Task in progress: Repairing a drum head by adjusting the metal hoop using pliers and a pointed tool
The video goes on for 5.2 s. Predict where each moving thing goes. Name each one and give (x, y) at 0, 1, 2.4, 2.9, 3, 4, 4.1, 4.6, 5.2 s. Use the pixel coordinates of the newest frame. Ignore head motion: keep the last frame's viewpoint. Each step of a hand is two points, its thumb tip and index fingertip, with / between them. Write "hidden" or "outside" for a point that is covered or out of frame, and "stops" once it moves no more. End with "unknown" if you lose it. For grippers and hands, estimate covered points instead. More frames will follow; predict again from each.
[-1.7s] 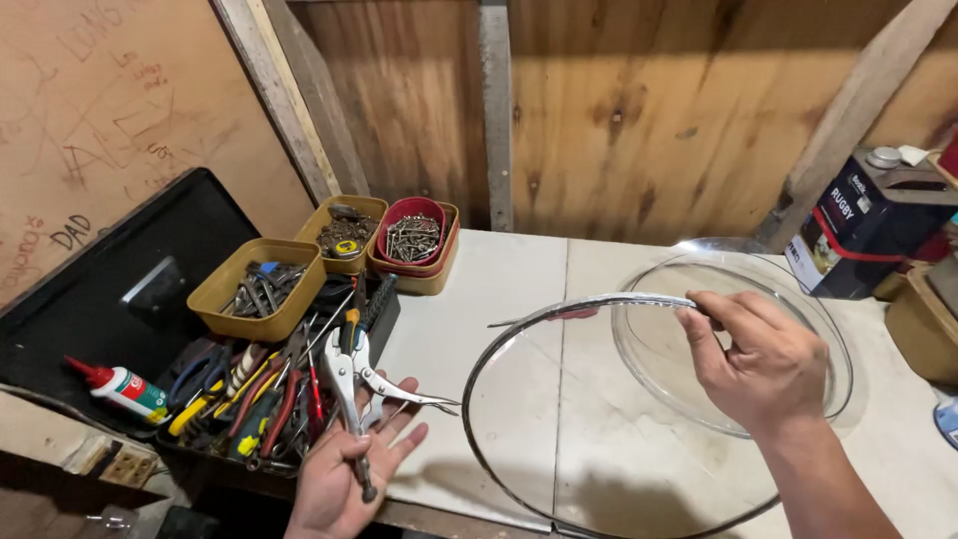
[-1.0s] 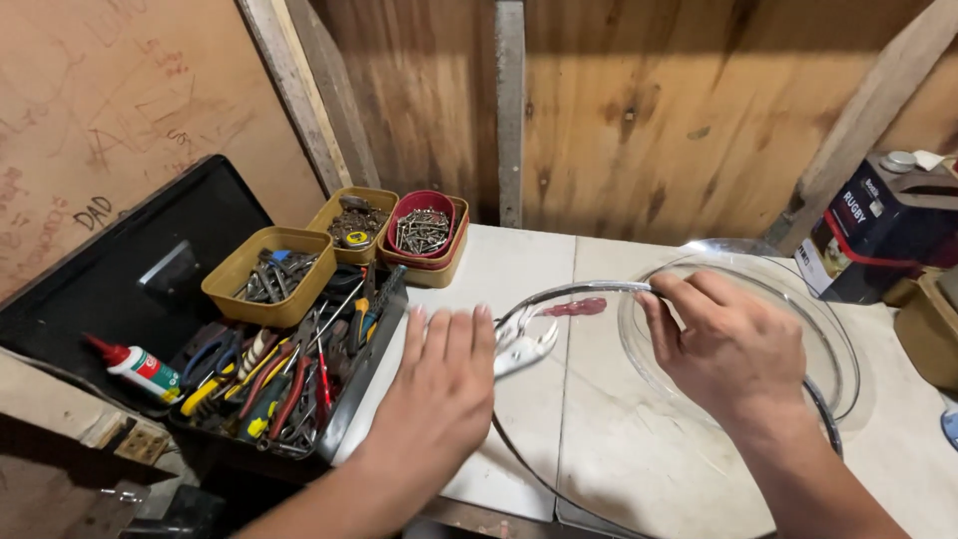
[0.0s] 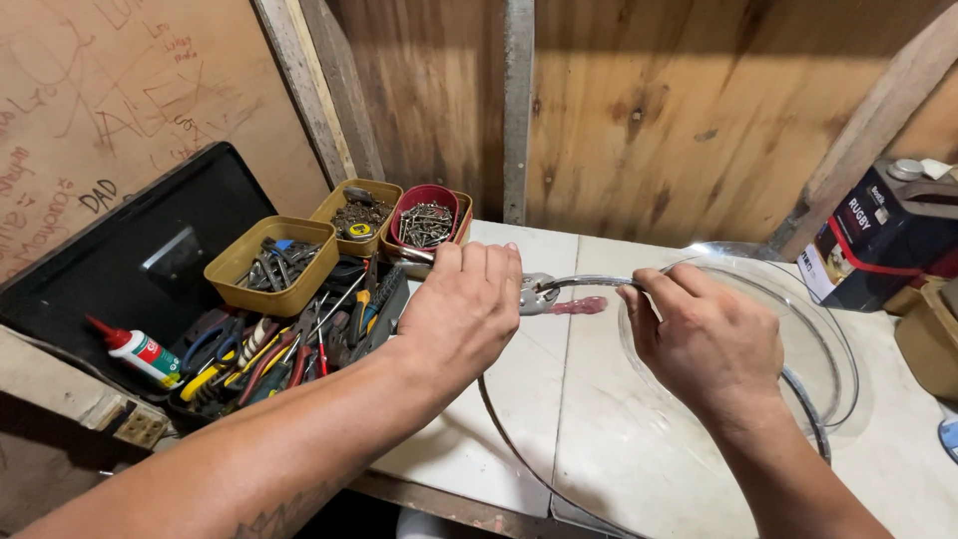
silver locking pliers: (527, 293) (447, 381) (444, 421) (476, 405) (476, 405) (476, 405) (476, 405) (476, 405) (460, 420)
clear drum head with metal hoop: (653, 410) (662, 405) (649, 427) (637, 427) (640, 428) (579, 320) (589, 318) (621, 367) (622, 359)
left hand: (493, 290)/(513, 245) (428, 397)/(431, 415) (396, 462)/(392, 439) (523, 364)/(506, 324) (562, 355)/(543, 308) (465, 316)/(461, 309) (468, 331)/(471, 326) (564, 430)/(563, 440) (427, 452)/(429, 434)
right hand: (627, 281)/(646, 290) (670, 285)/(680, 272) (698, 302)/(708, 290) (674, 321)/(680, 313) (675, 326)/(681, 318) (704, 382)/(738, 376) (711, 445)/(708, 484) (686, 432)/(698, 424) (692, 420)/(701, 416)

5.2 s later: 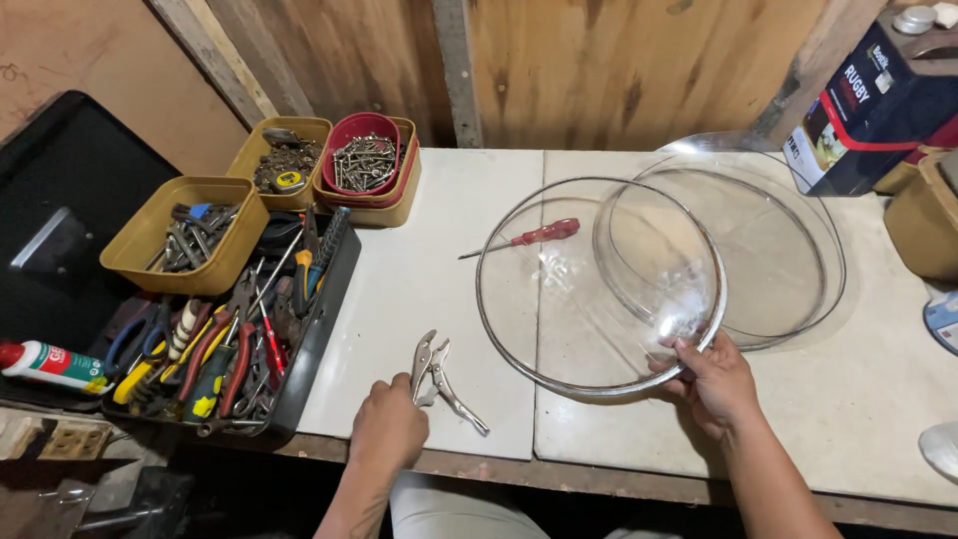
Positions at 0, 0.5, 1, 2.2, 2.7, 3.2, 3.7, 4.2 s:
silver locking pliers: (430, 382) (424, 380) (424, 380) (433, 374) (429, 384) (422, 393) (413, 410) (417, 408)
clear drum head with metal hoop: (600, 286) (591, 287) (572, 239) (563, 306) stops
left hand: (405, 412)/(406, 392) (530, 370)/(531, 380) (533, 362)/(531, 364) (425, 428)/(411, 384) (408, 451)/(392, 455) (377, 445)/(395, 463) (367, 473)/(390, 488) (362, 470)/(389, 481)
right hand: (676, 341)/(685, 334) (677, 337)/(685, 327) (604, 374)/(632, 354) (592, 393)/(592, 404) stops

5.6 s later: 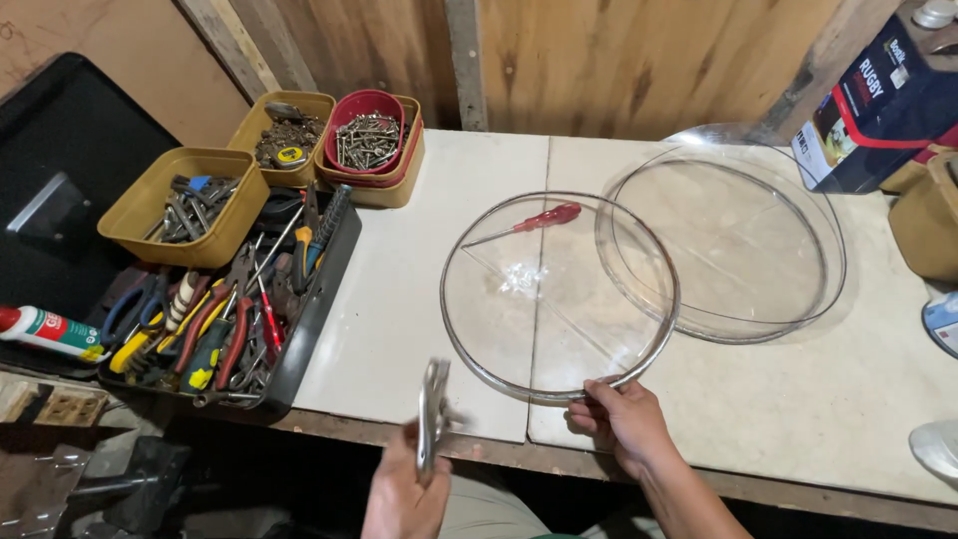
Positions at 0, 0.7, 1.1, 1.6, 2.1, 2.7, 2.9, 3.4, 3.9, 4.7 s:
silver locking pliers: (433, 415) (161, 305) (389, 351) (524, 432) (544, 448) (552, 449) (553, 449) (552, 452) (554, 452) (504, 450)
left hand: (437, 465)/(435, 421) (258, 374)/(206, 301) (366, 417)/(407, 339) (512, 505)/(530, 408) (552, 498)/(557, 425) (557, 502)/(571, 431) (558, 501)/(571, 424) (573, 498)/(574, 477) (574, 488)/(564, 475) (513, 488)/(504, 485)

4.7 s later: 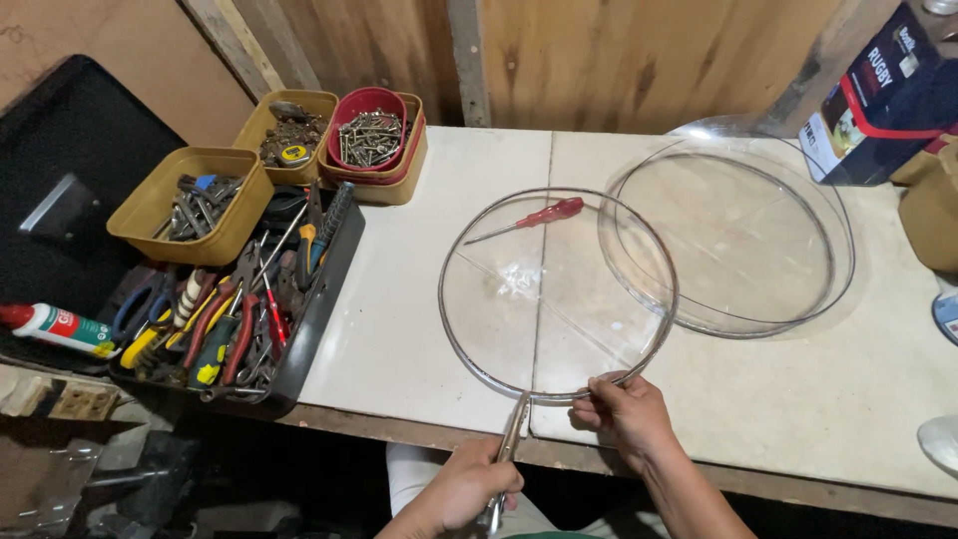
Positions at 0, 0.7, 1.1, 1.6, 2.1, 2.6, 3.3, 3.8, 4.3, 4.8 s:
silver locking pliers: (509, 445) (504, 444) (505, 443) (504, 446) (505, 444) (481, 455) (506, 446) stops
left hand: (518, 481)/(509, 478) (513, 474)/(504, 469) (517, 470)/(514, 468) (512, 484)/(511, 494) (515, 477)/(515, 488) (490, 442)/(513, 471) (509, 510)/(528, 462) (518, 504)/(522, 485) (508, 504)/(513, 486) (508, 495)/(505, 490)

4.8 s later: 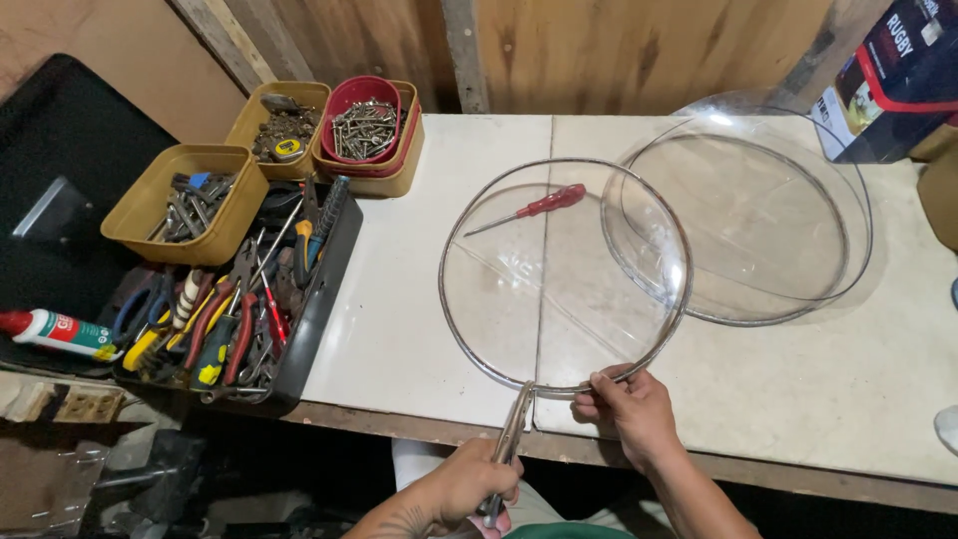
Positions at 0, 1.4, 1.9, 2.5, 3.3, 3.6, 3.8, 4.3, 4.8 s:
silver locking pliers: (507, 440) (536, 442) (542, 441) (542, 441) (544, 441) (543, 433) (544, 430) (546, 426) (519, 435)
left hand: (514, 490)/(510, 486) (548, 492)/(558, 477) (561, 470)/(556, 493) (563, 472)/(557, 497) (565, 465)/(565, 482) (562, 457)/(550, 468) (560, 446)/(555, 462) (563, 443)/(560, 464) (533, 397)/(528, 435)
right hand: (594, 376)/(605, 376) (590, 374)/(593, 383) (591, 375)/(590, 383) (591, 375)/(590, 385) (569, 491)/(579, 481) (530, 514)/(522, 490) (525, 507)/(525, 476) (531, 497)/(531, 457) (496, 526)/(512, 414)

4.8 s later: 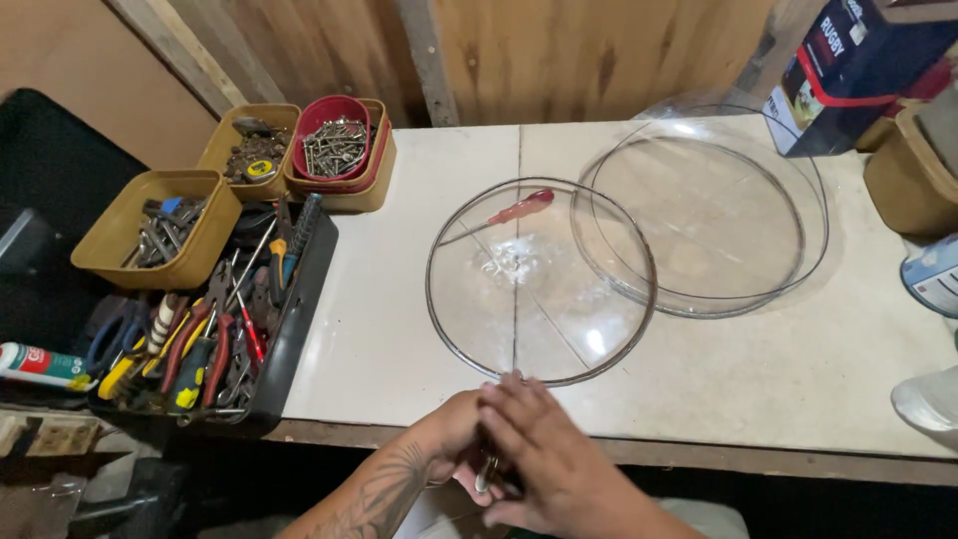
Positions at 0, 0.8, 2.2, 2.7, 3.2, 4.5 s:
silver locking pliers: (497, 434) (487, 411) (496, 410) (524, 432) (533, 434) (517, 429)
clear drum head with metal hoop: (542, 280) (579, 283) (615, 300) (602, 294) stops
left hand: (511, 397)/(508, 435) (433, 377)/(436, 401) (460, 431)/(433, 445) (423, 430)/(404, 457) (420, 449)/(398, 472) (519, 397)/(528, 382)
right hand: (476, 525)/(485, 413) (457, 440)/(451, 399) (463, 423)/(468, 422) (497, 453)/(520, 452) (506, 474)/(538, 471) (490, 456)/(495, 449)

